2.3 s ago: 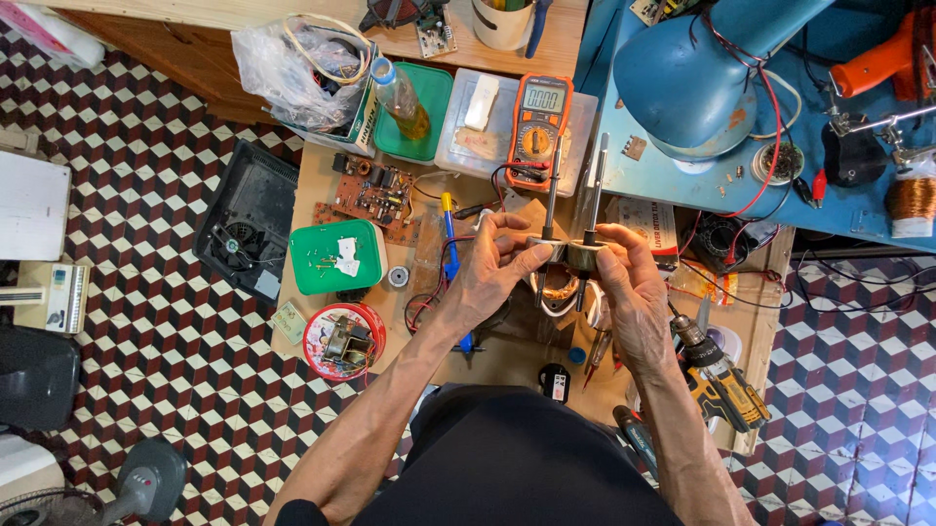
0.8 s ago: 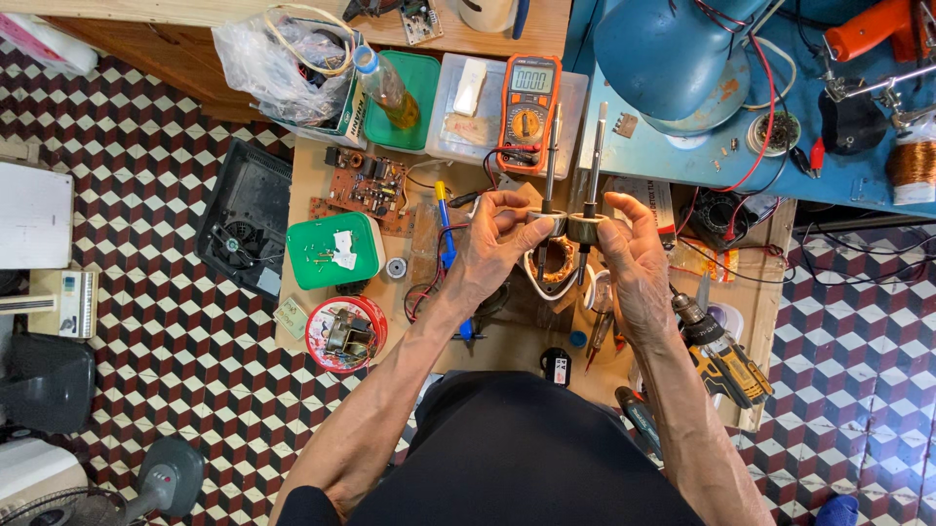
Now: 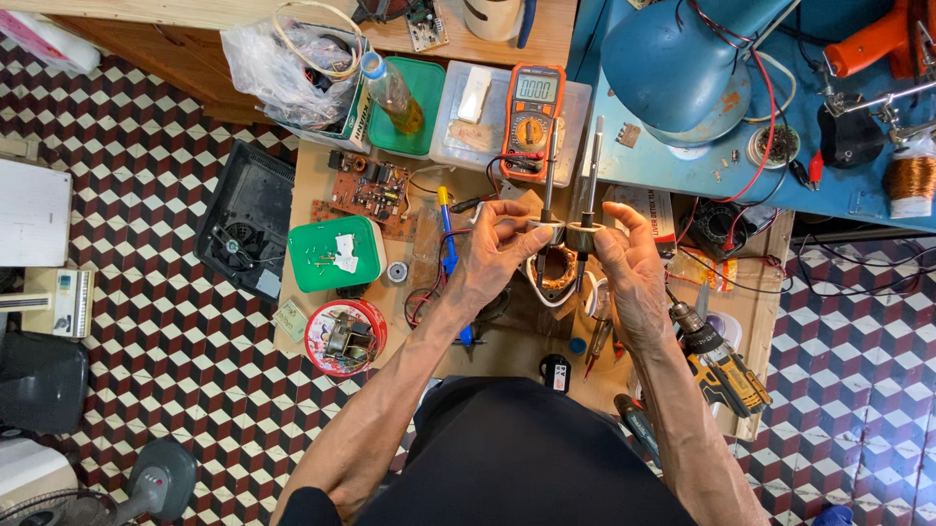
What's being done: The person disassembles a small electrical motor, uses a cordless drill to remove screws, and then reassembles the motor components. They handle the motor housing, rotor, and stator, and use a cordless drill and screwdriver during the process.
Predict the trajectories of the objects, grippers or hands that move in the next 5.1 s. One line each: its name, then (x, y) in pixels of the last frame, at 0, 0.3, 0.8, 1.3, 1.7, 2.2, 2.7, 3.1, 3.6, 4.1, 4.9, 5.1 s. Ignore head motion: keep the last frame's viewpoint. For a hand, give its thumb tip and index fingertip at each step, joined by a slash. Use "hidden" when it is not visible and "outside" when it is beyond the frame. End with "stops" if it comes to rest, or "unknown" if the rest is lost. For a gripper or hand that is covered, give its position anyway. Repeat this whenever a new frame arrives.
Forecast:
silver motor rotor with shaft: (546, 232) (545, 233) (545, 233) (542, 235) (542, 234) (541, 233) (539, 235) (540, 235) (536, 236) (549, 223) (559, 193) (558, 192)
tarnished brownish motor rotor with shaft: (584, 237) (585, 239) (584, 238) (579, 238) (579, 238) (578, 236) (576, 238) (577, 239) (574, 238) (587, 226) (594, 196) (592, 195)
left hand: (540, 233)/(523, 212) (541, 235)/(524, 213) (540, 236)/(522, 213) (540, 235)/(520, 217) (540, 237)/(519, 218) (536, 236)/(519, 214) (537, 236)/(518, 216) (537, 238)/(517, 216) (535, 236)/(518, 216) (549, 222)/(531, 201) (558, 191)/(542, 176) (557, 188)/(542, 175)
right hand: (600, 237)/(607, 207) (601, 239)/(606, 209) (600, 239)/(606, 209) (599, 237)/(600, 208) (595, 237)/(600, 206) (595, 236)/(600, 205) (593, 238)/(600, 206) (591, 238)/(598, 206) (591, 236)/(593, 207) (608, 219)/(602, 199) (615, 188)/(608, 174) (614, 187)/(607, 172)

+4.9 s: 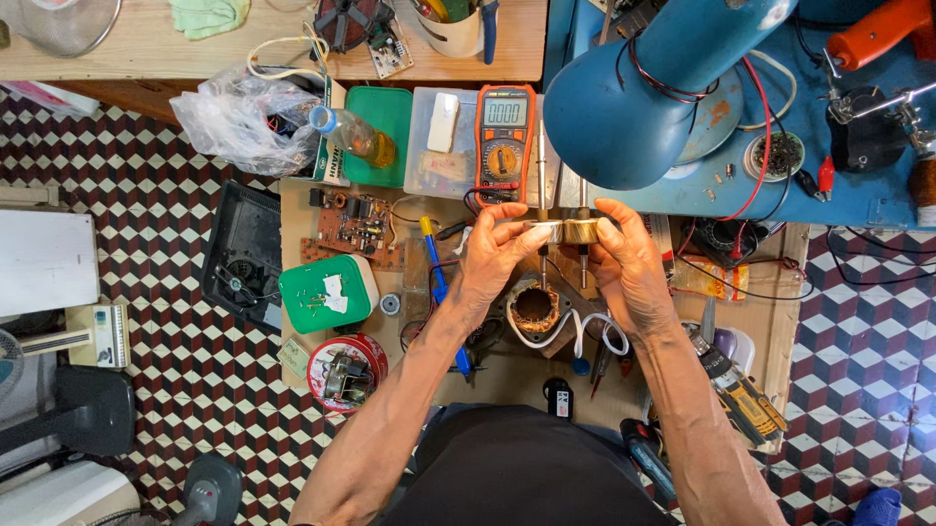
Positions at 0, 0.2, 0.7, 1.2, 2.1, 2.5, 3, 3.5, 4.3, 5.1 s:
silver motor rotor with shaft: (544, 231) (543, 229) (540, 230) (522, 227) (472, 282) (474, 294) (469, 305) (451, 307) (506, 252) (534, 238)
tarnished brownish motor rotor with shaft: (582, 231) (580, 229) (578, 228) (692, 309) hidden hidden hidden hidden hidden hidden
copper-wound motor stator with white cable: (534, 307) (534, 307) (534, 307) (534, 307) (534, 307) (534, 307) (525, 308) (529, 301) (557, 295) (556, 285)
left hand: (541, 234)/(525, 209) (540, 231)/(525, 208) (535, 234)/(521, 208) (501, 233)/(510, 209) (463, 305)/(454, 265) (465, 315)/(451, 274) (462, 327)/(446, 279) (448, 321)/(437, 275) (500, 258)/(503, 231) (520, 239)/(537, 220)
right hand: (604, 225)/(597, 203) (603, 223)/(596, 201) (601, 223)/(594, 200) (728, 317)/(725, 284) unknown

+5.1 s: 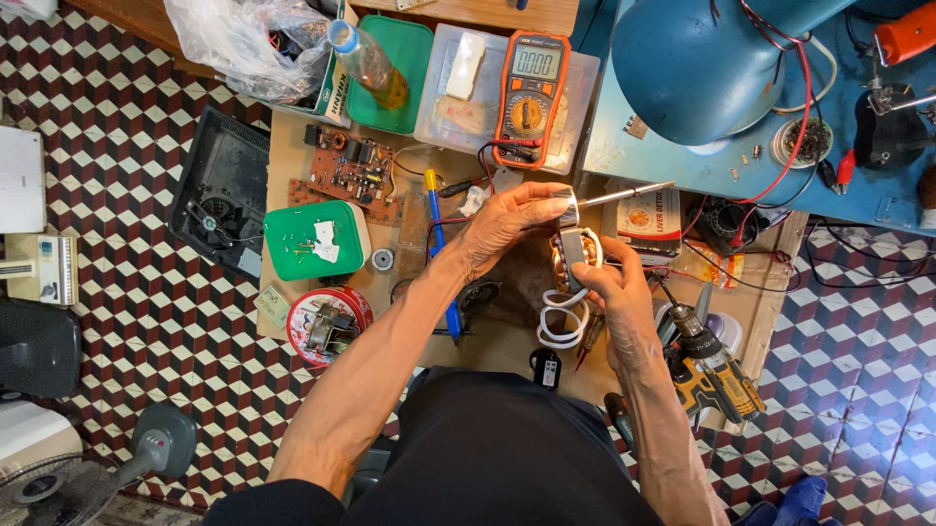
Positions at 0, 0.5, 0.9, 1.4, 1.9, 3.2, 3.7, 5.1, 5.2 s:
silver motor rotor with shaft: (565, 207) (598, 180) (611, 164) (606, 152) (609, 150) (604, 151) (603, 156) (590, 164) (590, 164)
copper-wound motor stator with white cable: (576, 259) (603, 232) (612, 207) (609, 197) (609, 194) (603, 200) (601, 208) (590, 214) (590, 214)
left hand: (553, 206)/(567, 191) (587, 176)/(604, 166) (601, 153)/(618, 150) (597, 138)/(611, 147) (601, 138)/(616, 141) (594, 138)/(614, 137) (594, 153)/(611, 142) (577, 142)/(598, 145) (577, 143)/(599, 145)
right hand: (581, 271)/(600, 242) (605, 246)/(623, 222) (615, 225)/(631, 206) (612, 213)/(626, 192) (611, 212)/(633, 189) (607, 216)/(620, 194) (604, 221)/(618, 199) (590, 227)/(611, 207) (591, 227)/(611, 206)

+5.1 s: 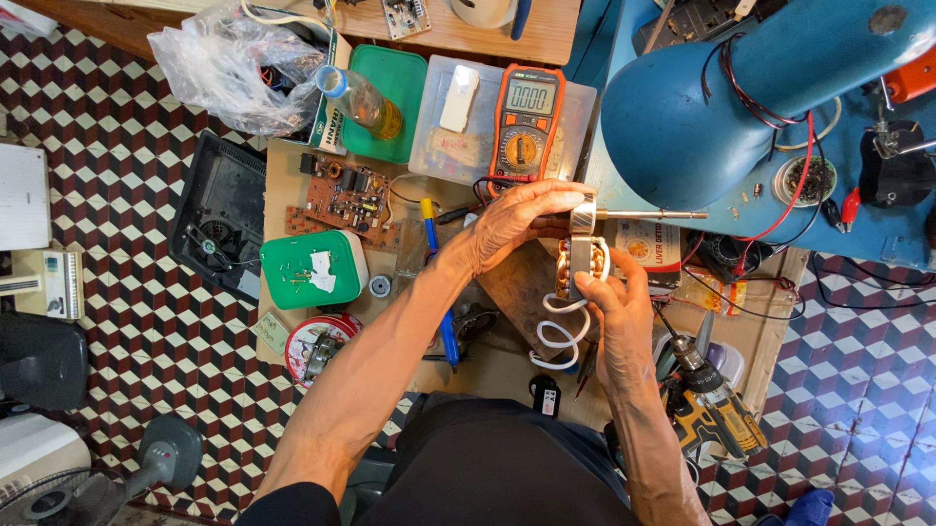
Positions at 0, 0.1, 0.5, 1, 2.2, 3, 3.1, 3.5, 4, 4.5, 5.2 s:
silver motor rotor with shaft: (582, 216) (582, 217) (583, 218) (583, 218) (574, 218) (458, 302) (457, 303) (466, 310) (483, 318) (502, 320) (510, 337)
copper-wound motor stator with white cable: (582, 267) (582, 268) (583, 269) (583, 269) (580, 273) (527, 321) (528, 327) (547, 315) stops
left hand: (567, 197)/(591, 194) (568, 198)/(591, 194) (569, 199)/(592, 196) (569, 199)/(593, 195) (553, 202)/(577, 196) (431, 299)/(455, 292) (430, 301)/(453, 295) (439, 307)/(460, 296) (461, 322)/(475, 297) (472, 333)/(491, 301) (485, 328)/(512, 322)
right hand: (583, 279)/(605, 251) (583, 280)/(605, 251) (583, 280)/(607, 251) (584, 281)/(607, 251) (582, 286)/(610, 255) (522, 334)/(548, 288) (524, 340)/(552, 294) (533, 378)/(589, 330) (591, 393)/(624, 358) (516, 346)/(503, 329) (519, 354)/(500, 356)

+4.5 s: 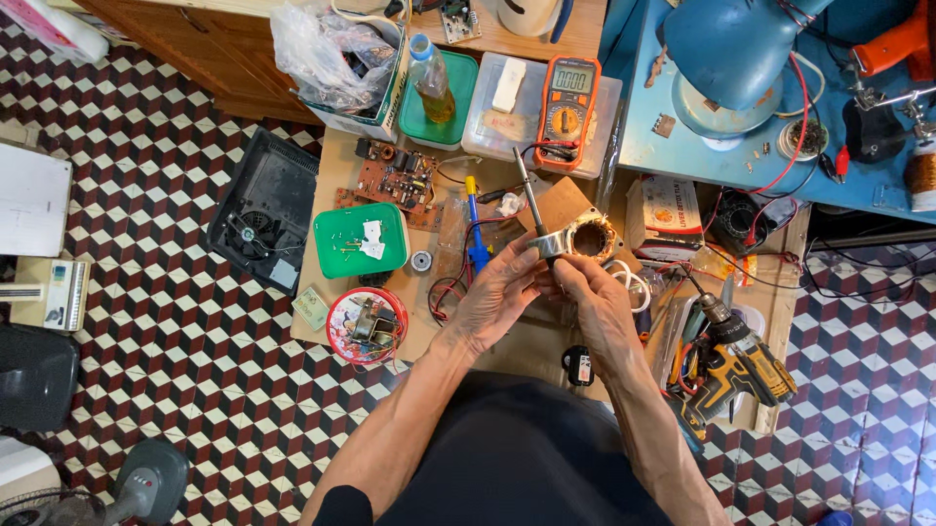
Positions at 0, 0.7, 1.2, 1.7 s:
silver motor rotor with shaft: (550, 245) (559, 257) (562, 251) (677, 324)
left hand: (526, 254)/(538, 236) (540, 242)/(561, 244) (548, 235)/(561, 239) (660, 300)/(668, 306)
right hand: (565, 264)/(548, 259) (567, 272)/(547, 281) (571, 273)/(574, 283) (669, 352)/(678, 355)

